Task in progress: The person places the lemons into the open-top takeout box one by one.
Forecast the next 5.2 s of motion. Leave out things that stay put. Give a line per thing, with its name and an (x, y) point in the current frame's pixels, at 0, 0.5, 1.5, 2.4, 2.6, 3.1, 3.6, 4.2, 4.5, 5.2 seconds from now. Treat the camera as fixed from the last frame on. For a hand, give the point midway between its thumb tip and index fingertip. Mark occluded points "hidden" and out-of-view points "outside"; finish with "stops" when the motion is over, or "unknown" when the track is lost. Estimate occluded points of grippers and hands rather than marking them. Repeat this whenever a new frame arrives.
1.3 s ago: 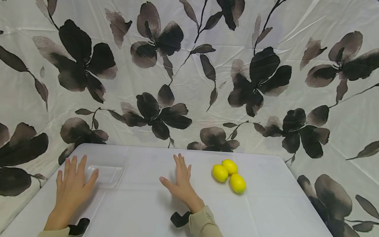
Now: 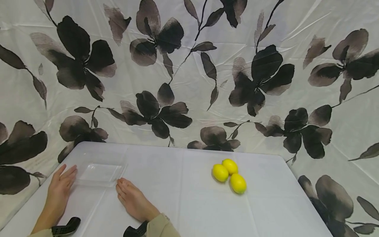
clear plastic takeout box: (99, 170) (100, 170) (118, 177) (148, 185) (155, 186) (170, 186) (177, 183) (180, 183) stops
left hand: (66, 167) (69, 167) (91, 162) (132, 163) (141, 164) (161, 161) (162, 163) (165, 159) (165, 157) (166, 177)
right hand: (117, 179) (116, 180) (128, 187) (154, 199) (158, 203) (168, 204) (174, 200) (169, 204) (170, 206) (240, 163)

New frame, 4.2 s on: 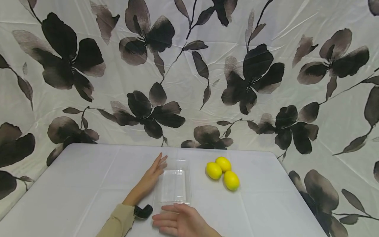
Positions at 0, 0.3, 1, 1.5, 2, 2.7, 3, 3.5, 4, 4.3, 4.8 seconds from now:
yellow lemon: (231, 180) (231, 180) (231, 180) (231, 180) (231, 182) (226, 189) (223, 191) (215, 196) (206, 187) (195, 176) (177, 172)
left hand: (158, 160) (158, 157) (159, 177) (161, 183) stops
right hand: (162, 205) (163, 207) (233, 162) (229, 170) (225, 174) (217, 188) (213, 191) (204, 195) (196, 185) (184, 174) (167, 170)

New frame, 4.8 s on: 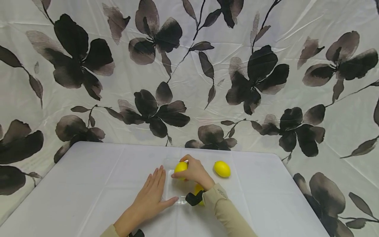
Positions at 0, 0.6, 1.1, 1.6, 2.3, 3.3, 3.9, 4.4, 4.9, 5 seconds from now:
yellow lemon: (200, 193) (200, 193) (200, 193) (200, 193) (200, 193) (210, 197) (214, 191) (211, 192) (211, 189) (212, 188)
right hand: (172, 168) (169, 170) (171, 167) (172, 168) (187, 164) (199, 193) (200, 189) (202, 189) (201, 187) (203, 185)

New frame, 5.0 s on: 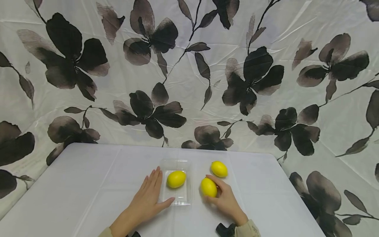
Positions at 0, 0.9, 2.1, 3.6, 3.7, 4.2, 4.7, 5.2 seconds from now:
yellow lemon: (208, 188) (187, 177) (178, 185) (180, 187) stops
right hand: (200, 185) (179, 175) (171, 182) (185, 164) (192, 160) (215, 156) (210, 163) (210, 166)

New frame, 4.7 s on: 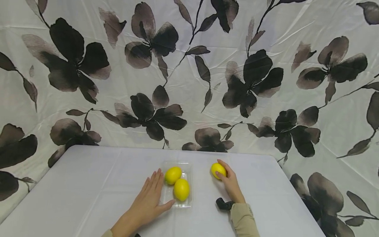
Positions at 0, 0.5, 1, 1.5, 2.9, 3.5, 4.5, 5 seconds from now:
yellow lemon: (218, 171) (217, 171) (216, 173) (216, 173) (183, 175) (170, 188) (168, 191) (167, 193)
right hand: (211, 165) (211, 168) (210, 173) (210, 172) (176, 174) (162, 187) stops

